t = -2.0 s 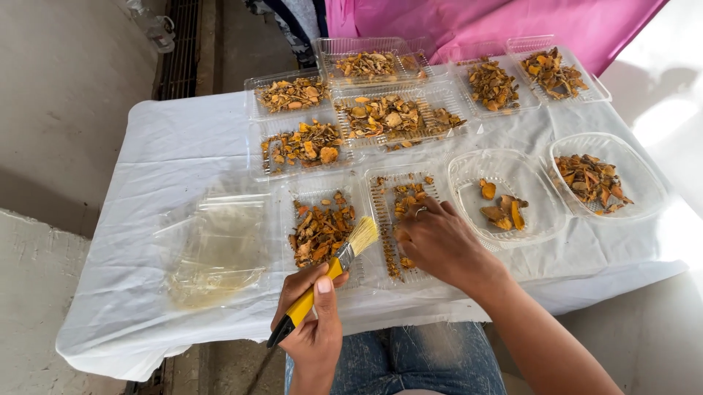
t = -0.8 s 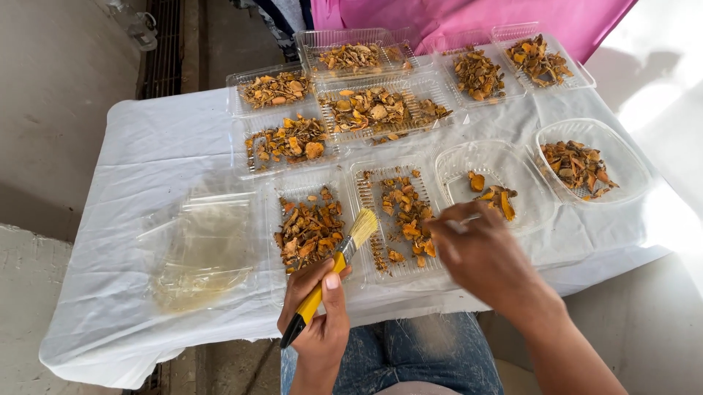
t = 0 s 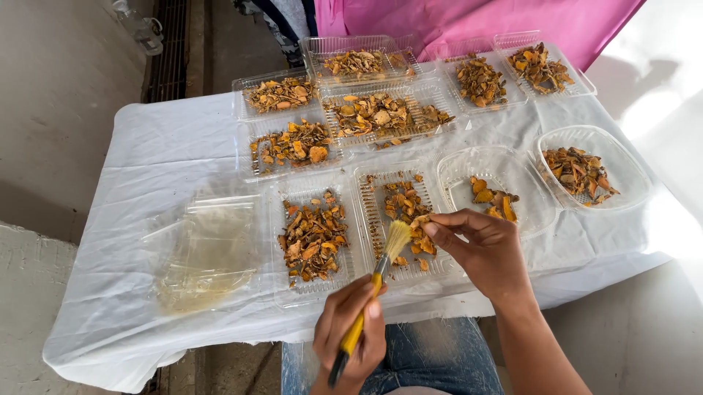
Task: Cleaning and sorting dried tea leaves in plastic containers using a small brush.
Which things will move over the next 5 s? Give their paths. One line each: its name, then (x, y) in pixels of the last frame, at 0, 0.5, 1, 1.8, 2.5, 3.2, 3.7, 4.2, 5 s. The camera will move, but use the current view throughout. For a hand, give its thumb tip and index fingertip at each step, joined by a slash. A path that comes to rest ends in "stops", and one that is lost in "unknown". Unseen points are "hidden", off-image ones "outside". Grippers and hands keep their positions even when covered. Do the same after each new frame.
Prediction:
small brush with yellow and black handle: (371, 296) (346, 278) (348, 287) (354, 277) (344, 281) (380, 279) (341, 282) (327, 290) (384, 284)
tan dried slice: (420, 222) (471, 216) hidden hidden hidden hidden hidden hidden hidden
orange dried slice: hidden hidden hidden hidden hidden (419, 217) (509, 183) hidden hidden
left hand: (377, 307)/(375, 289) (355, 285)/(348, 268) (356, 294)/(352, 275) (365, 279)/(358, 265) (350, 286)/(349, 270) (386, 285)/(383, 270) (349, 289)/(344, 272) (333, 299)/(329, 279) (391, 291)/(388, 277)
right hand: (429, 233)/(428, 219) (486, 212)/(500, 194) (424, 235)/(423, 231) (469, 216)/(471, 200) (413, 235)/(413, 232) (420, 226)/(419, 221) (517, 196)/(522, 191) (442, 213)/(432, 212) (433, 227)/(432, 229)

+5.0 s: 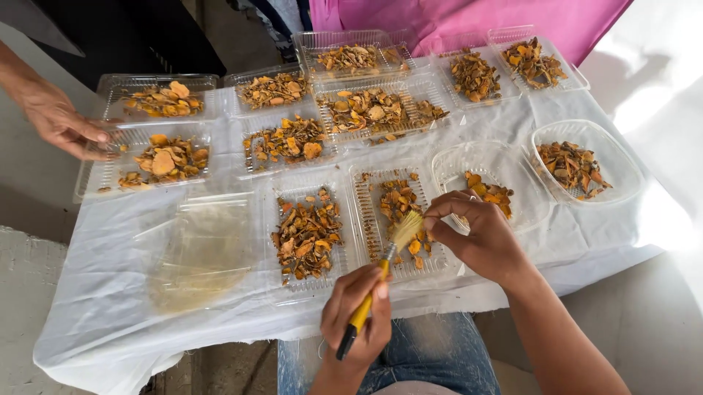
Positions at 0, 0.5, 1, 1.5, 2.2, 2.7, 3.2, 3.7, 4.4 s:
small brush with yellow and black handle: (378, 281) (346, 283) (340, 285) (351, 277) (337, 278) (376, 283) (346, 276) (341, 280) (379, 293)
orange dried slice: (423, 219) (492, 200) hidden hidden hidden hidden hidden hidden hidden
orange dried slice: hidden hidden hidden hidden hidden (412, 211) (502, 187) hidden hidden
left hand: (384, 288)/(381, 274) (355, 285)/(348, 269) (349, 291)/(344, 273) (359, 280)/(354, 267) (343, 283)/(342, 268) (382, 293)/(377, 278) (356, 282)/(348, 266) (351, 286)/(342, 270) (389, 300)/(385, 289)
right hand: (426, 224)/(425, 225) (495, 204)/(500, 201) (412, 226)/(413, 228) (426, 231)/(426, 227) (439, 232)/(429, 229) (419, 221)/(412, 215) (511, 193)/(507, 188) (410, 246)/(417, 245) (431, 234)/(421, 221)

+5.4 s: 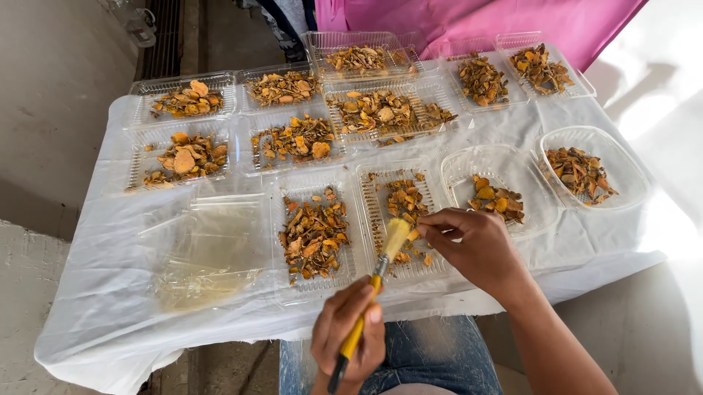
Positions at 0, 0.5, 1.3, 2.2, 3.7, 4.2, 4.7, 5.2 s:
small brush with yellow and black handle: (371, 294) (380, 283) (355, 285) (367, 291) (385, 271) (356, 279) (332, 284) (372, 280)
yellow-orange dried slice: (413, 234) (430, 215) hidden hidden hidden hidden hidden hidden
orange dried slice: hidden hidden hidden hidden (415, 202) (505, 195) hidden hidden
left hand: (379, 310)/(373, 293) (392, 289)/(384, 278) (365, 292)/(358, 275) (372, 297)/(371, 283) (392, 281)/(388, 267) (363, 283)/(358, 268) (338, 291)/(336, 274) (379, 288)/(374, 275)
right hand: (422, 232)/(418, 222) (446, 228)/(442, 216) (432, 206)/(425, 206) (425, 221)/(421, 212) (424, 213)/(421, 200) (523, 203)/(514, 197) (421, 202)/(410, 200) (414, 222)/(417, 225)

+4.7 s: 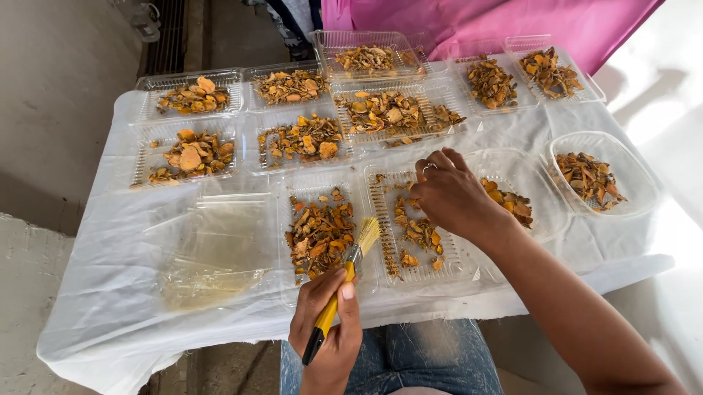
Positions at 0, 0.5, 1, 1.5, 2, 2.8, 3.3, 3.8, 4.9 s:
small brush with yellow and black handle: (342, 285) (383, 283) (349, 273) (348, 282) (389, 296) (361, 276) (363, 285) (406, 303) (363, 293)
left hand: (348, 292)/(346, 276) (390, 290)/(385, 277) (355, 281)/(350, 262) (356, 287)/(350, 270) (389, 316)/(386, 296) (368, 285)/(366, 266) (370, 292)/(366, 273) (413, 318)/(408, 300) (371, 298)/(366, 282)
right hand: (429, 204)/(418, 202) (425, 224)/(427, 228) (523, 205)/(525, 208) (446, 221)/(432, 221) (448, 243)/(441, 226) (475, 231)/(478, 217) (443, 247)/(446, 247) (449, 227)/(451, 226) (447, 226)/(443, 231)

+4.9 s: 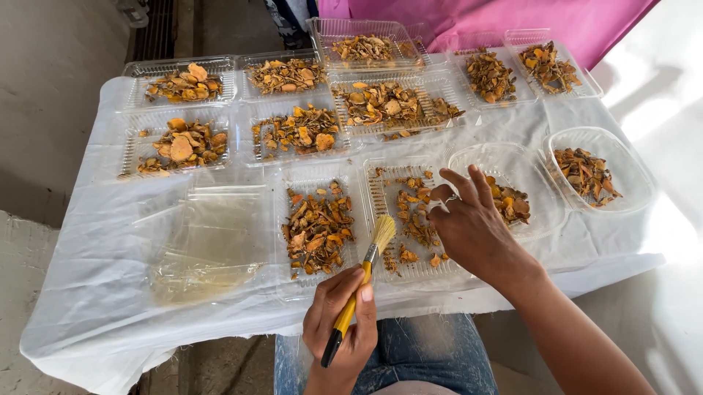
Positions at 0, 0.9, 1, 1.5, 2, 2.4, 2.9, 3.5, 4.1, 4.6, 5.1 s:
small brush with yellow and black handle: (358, 285) (342, 276) (343, 276) (347, 278) (372, 284) (351, 275) (346, 280) (362, 279) (363, 280) (347, 274) (348, 276)
small brown dried slice: hidden hidden hidden hidden (433, 230) (526, 197) hidden hidden hidden hidden hidden
left hand: (366, 291)/(362, 274) (349, 280)/(345, 265) (350, 279)/(347, 265) (352, 283)/(350, 267) (380, 290)/(378, 274) (360, 281)/(355, 264) (352, 285)/(347, 268) (360, 292)/(358, 272) (372, 287)/(366, 267) (355, 282)/(349, 263) (355, 282)/(351, 263)
right hand: (442, 219)/(438, 225) (523, 202)/(526, 198) (526, 202)/(537, 204) (435, 242)/(426, 238) (444, 237)/(441, 231) (532, 198)/(539, 195) (440, 192)/(425, 193) (426, 229)/(417, 213) (430, 217)/(426, 210) (502, 203)/(505, 199) (413, 217)/(412, 222)

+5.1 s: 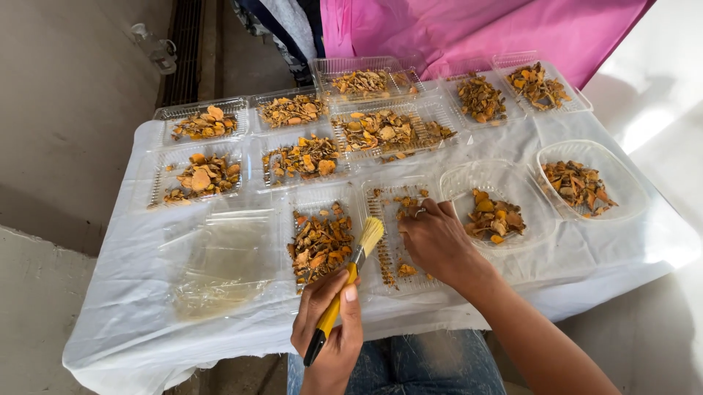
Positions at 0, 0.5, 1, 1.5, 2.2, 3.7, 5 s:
small brush with yellow and black handle: (345, 287) (360, 289) (357, 277) (338, 276) (341, 279) (357, 282) (363, 287)
small orange dried slice: hidden (414, 228) (436, 221) hidden hidden hidden hidden
left hand: (351, 292)/(348, 275) (370, 293)/(367, 281) (365, 279)/(363, 270) (345, 280)/(341, 264) (347, 283)/(344, 270) (365, 284)/(359, 270) (371, 288)/(367, 277)
right hand: (412, 233)/(412, 238) (420, 232)/(416, 223) (440, 228)/(435, 218) (434, 217)/(423, 226) (416, 225)/(394, 210) (476, 211)/(488, 199) (434, 227)/(421, 220)

